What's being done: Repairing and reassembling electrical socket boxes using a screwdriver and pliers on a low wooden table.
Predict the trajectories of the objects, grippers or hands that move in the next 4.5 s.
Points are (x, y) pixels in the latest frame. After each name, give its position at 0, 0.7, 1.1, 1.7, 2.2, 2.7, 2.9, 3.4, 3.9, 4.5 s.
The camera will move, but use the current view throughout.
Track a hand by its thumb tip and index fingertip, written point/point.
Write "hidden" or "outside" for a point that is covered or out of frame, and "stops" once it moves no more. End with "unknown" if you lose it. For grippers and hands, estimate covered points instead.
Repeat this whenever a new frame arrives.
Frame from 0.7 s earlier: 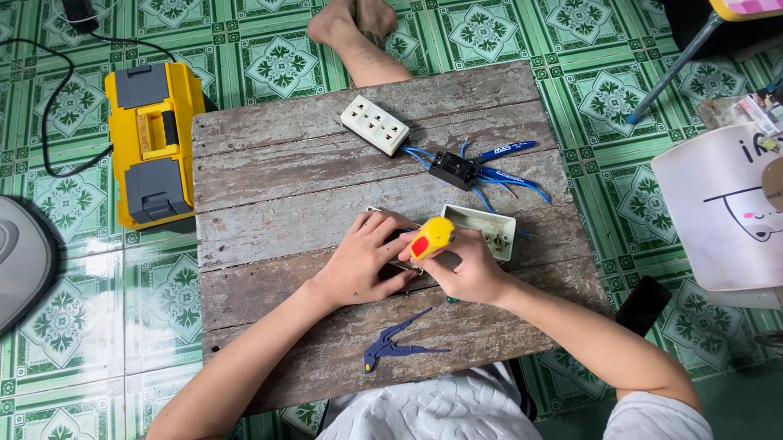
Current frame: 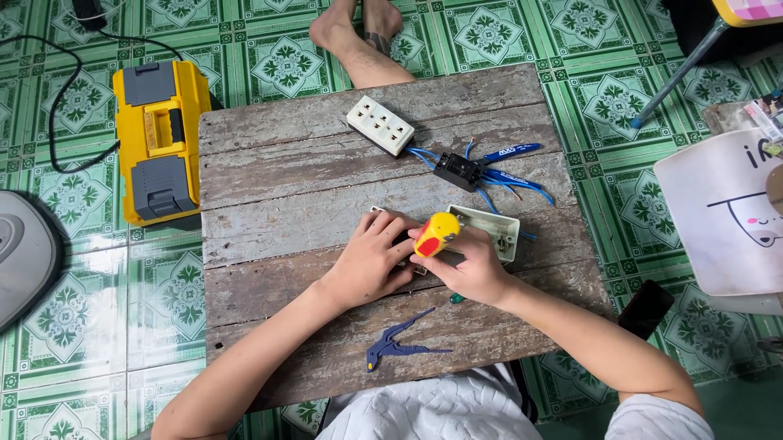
yellow and red screwdriver: (434, 238) (529, 223) (554, 215) (591, 210) (547, 204) (449, 197) (453, 211) (481, 215) (499, 196) (477, 231)
white socket faceplate with black terminals and blue wires: (398, 240) (381, 238) (387, 238) (377, 240) (385, 239) (386, 243) (386, 246) (392, 235) (384, 227) (393, 233)
left hand: (409, 273)/(419, 244) (406, 253)/(407, 237) (397, 243)/(404, 236) (453, 248)/(457, 239) (421, 265)/(412, 214) (403, 267)/(400, 211) (384, 269)/(401, 216) (392, 255)/(397, 214) (392, 245)/(389, 194) (406, 251)/(410, 203)
right hand: (418, 260)/(420, 240) (464, 230)/(476, 213) (487, 214)/(504, 193) (522, 193)/(549, 173) (481, 212)/(509, 173) (419, 220)/(425, 199) (420, 227)/(425, 207) (431, 231)/(447, 197) (465, 212)/(472, 184) (438, 239)/(449, 212)

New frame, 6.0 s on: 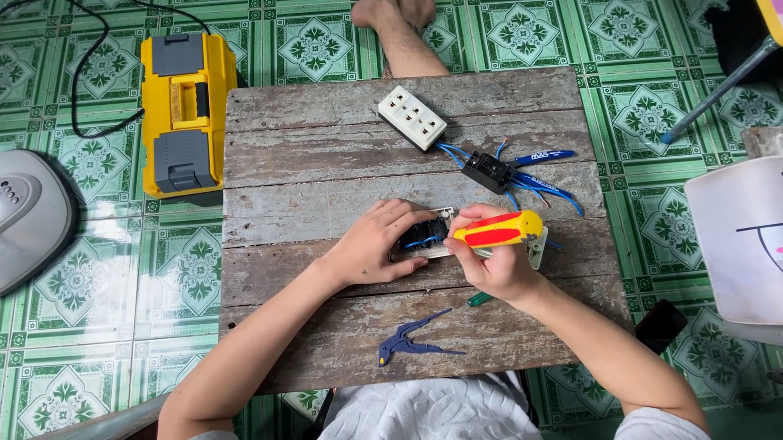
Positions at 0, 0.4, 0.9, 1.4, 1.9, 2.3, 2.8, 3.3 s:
yellow and red screwdriver: (489, 232) (469, 243) (461, 229) (466, 218) (449, 227) (457, 215) (466, 214) (459, 217)
right hand: (449, 242)/(464, 212) (437, 259)/(444, 217) (438, 252)/(436, 233) (440, 240)/(441, 224) (436, 243)/(429, 231) (440, 240)/(440, 225) (443, 244)/(439, 219) (437, 242)/(431, 230)

